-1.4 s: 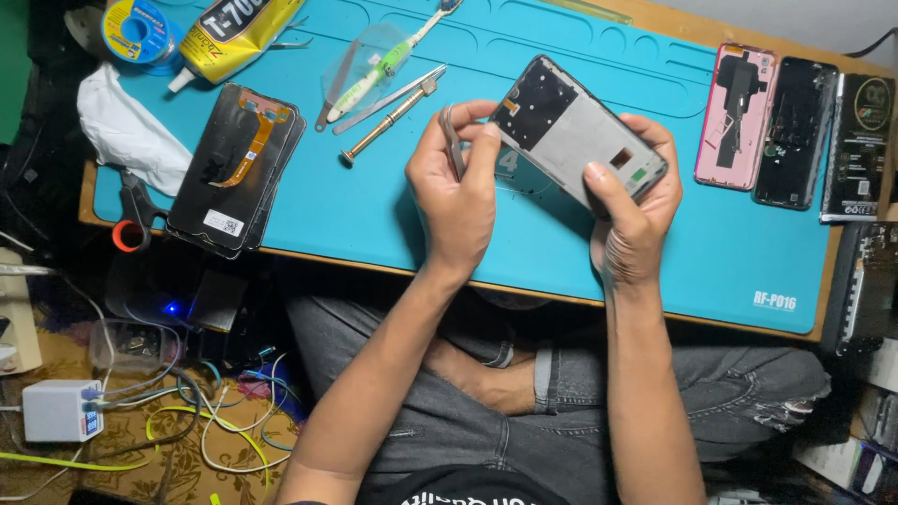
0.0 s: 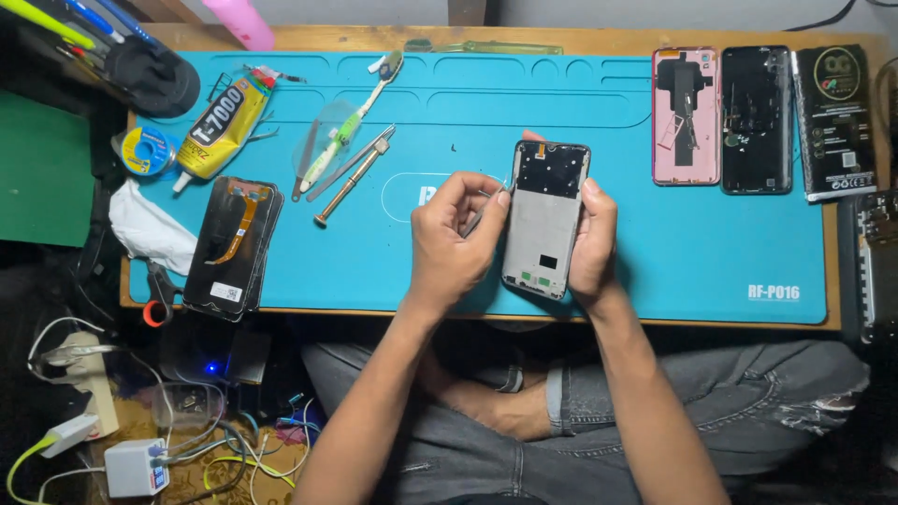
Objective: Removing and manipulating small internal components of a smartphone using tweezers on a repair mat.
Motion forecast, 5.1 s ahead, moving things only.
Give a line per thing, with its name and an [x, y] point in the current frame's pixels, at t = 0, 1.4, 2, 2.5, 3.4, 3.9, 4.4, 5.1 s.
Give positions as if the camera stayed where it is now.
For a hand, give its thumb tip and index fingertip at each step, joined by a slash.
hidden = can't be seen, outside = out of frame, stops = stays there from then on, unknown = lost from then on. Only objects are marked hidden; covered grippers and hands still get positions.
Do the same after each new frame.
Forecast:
curved metal tweezers: [477, 216] [486, 204] [482, 199] [484, 201] [476, 196] [470, 196] [463, 196] [470, 194]
left hand: [501, 199]/[503, 195] [515, 203]/[522, 181] [508, 193]/[519, 173] [508, 195]/[518, 176] [505, 186]/[512, 187] [509, 190]/[506, 183] [506, 176]/[516, 189] [500, 192]/[506, 194]
right hand: [590, 182]/[544, 141] [596, 168]/[537, 139] [593, 172]/[548, 147] [594, 174]/[546, 149] [582, 192]/[533, 164] [569, 177]/[527, 153] [593, 187]/[542, 159] [585, 189]/[512, 155]

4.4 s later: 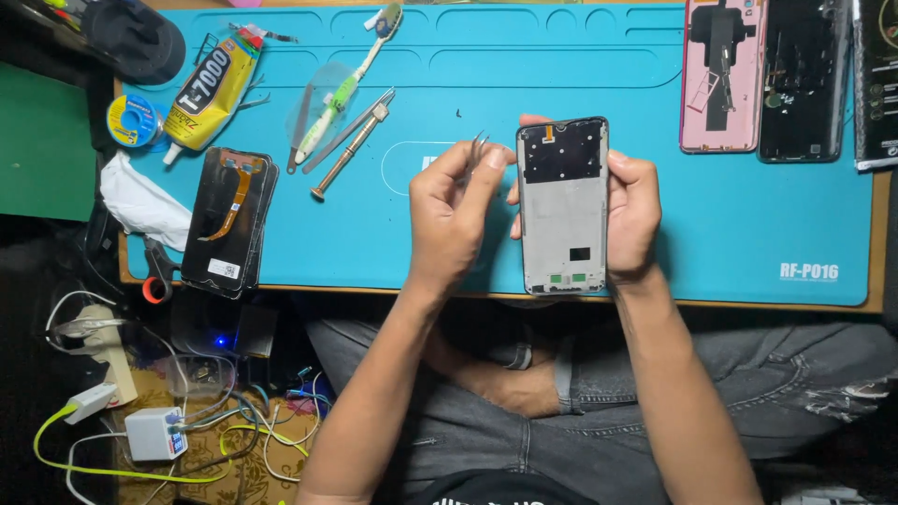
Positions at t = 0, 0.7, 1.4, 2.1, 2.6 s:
left hand: [516, 148]/[529, 163] [511, 166]/[518, 168] [511, 168]/[522, 169] [507, 169]/[517, 171] [493, 159]/[516, 144]
right hand: [620, 158]/[562, 124] [610, 162]/[526, 121] [606, 170]/[519, 129] [598, 165]/[516, 134] [603, 158]/[531, 110]

